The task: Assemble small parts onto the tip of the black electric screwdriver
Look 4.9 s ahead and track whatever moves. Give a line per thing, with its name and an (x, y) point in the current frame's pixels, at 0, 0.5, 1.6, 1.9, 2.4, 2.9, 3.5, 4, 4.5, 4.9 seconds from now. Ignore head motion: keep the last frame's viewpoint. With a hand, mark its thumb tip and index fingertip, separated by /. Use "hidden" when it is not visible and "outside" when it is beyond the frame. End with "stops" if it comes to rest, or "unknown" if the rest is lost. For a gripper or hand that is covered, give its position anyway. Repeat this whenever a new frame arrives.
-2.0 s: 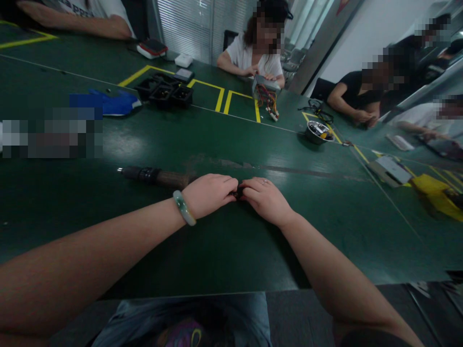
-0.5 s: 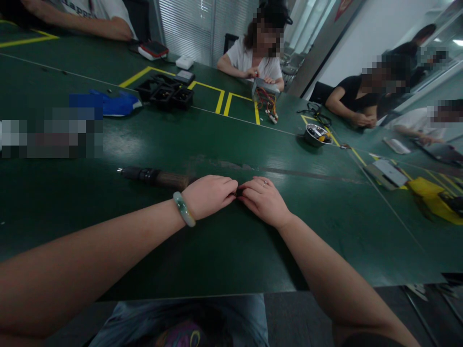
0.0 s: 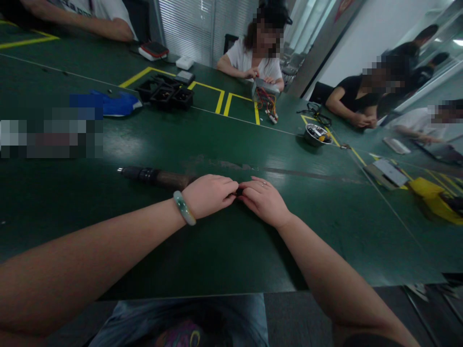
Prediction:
black corded electric screwdriver: (180, 181) (181, 181) (180, 180) (180, 181) (180, 182) (238, 182) (355, 203) (341, 194) (326, 185) (314, 177)
left hand: (235, 196)/(233, 194) (236, 196)/(232, 193) (236, 199)/(233, 194) (236, 198)/(233, 194) (239, 200)/(238, 190) (234, 245)/(228, 242) (237, 247)/(227, 241) stops
right hand: (242, 199)/(238, 196) (241, 196)/(240, 195) (242, 197)/(240, 196) (241, 198)/(239, 198) (241, 197)/(240, 198) (286, 192)/(286, 193) (389, 239)/(395, 246) unknown

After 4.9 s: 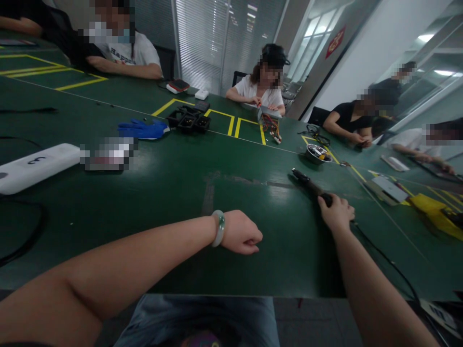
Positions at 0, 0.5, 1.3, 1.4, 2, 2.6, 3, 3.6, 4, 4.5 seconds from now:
black corded electric screwdriver: (317, 192) (221, 180) (210, 181) (209, 181) (206, 185) stops
left hand: (256, 251)/(246, 245) (255, 197)/(257, 182) (246, 200)/(249, 189) (245, 201)/(247, 192) (245, 202)/(245, 195) (247, 204)/(245, 199) stops
right hand: (320, 198)/(330, 196) (236, 198)/(235, 178) (281, 218)/(279, 211) (286, 211)/(281, 206) (273, 186)/(269, 186) (262, 204)/(258, 203) (258, 203)/(257, 203) stops

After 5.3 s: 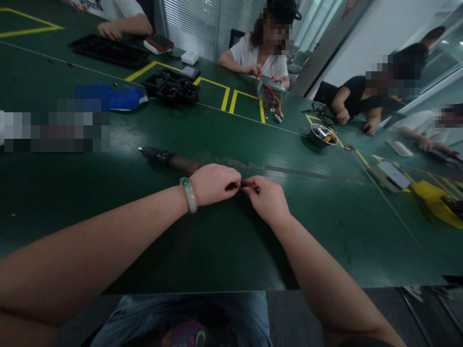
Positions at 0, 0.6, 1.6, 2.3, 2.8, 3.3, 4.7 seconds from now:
black corded electric screwdriver: (190, 167) (189, 167) (190, 168) (342, 200) (356, 206) (372, 212) (191, 165)
left hand: (238, 189)/(238, 187) (238, 188)/(238, 188) (240, 232)/(233, 228) (240, 232)/(233, 228) (242, 232)/(233, 227) (242, 232)/(233, 227) (246, 217)/(237, 214)
right hand: (246, 188)/(244, 186) (245, 187)/(243, 183) (246, 184)/(246, 184) (379, 237)/(380, 237) unknown

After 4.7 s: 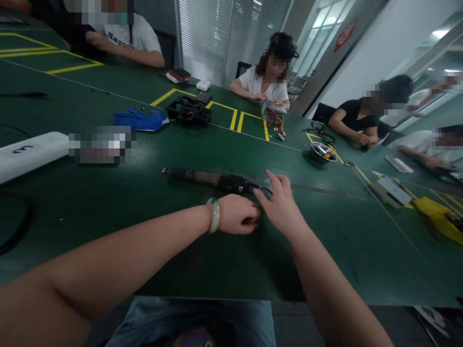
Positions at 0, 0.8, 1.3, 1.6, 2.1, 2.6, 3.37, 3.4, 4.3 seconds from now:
left hand: (255, 228)/(248, 224) (250, 203)/(247, 195) (249, 197)/(248, 191) (246, 192)/(246, 188) (247, 194)/(246, 191) stops
right hand: (257, 191)/(266, 171) (304, 177)/(302, 185) (275, 187)/(276, 193) (269, 200)/(270, 198) (288, 179)/(284, 174) (266, 199)/(264, 197) (258, 204)/(256, 203) stops

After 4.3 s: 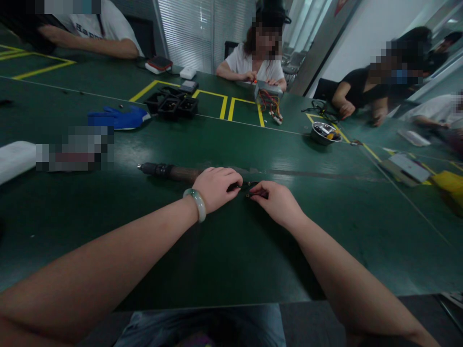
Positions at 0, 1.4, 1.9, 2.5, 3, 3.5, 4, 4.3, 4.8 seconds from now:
right hand: (255, 198)/(251, 194) (246, 193)/(246, 193) (246, 192)/(247, 192) (246, 191)/(248, 191) stops

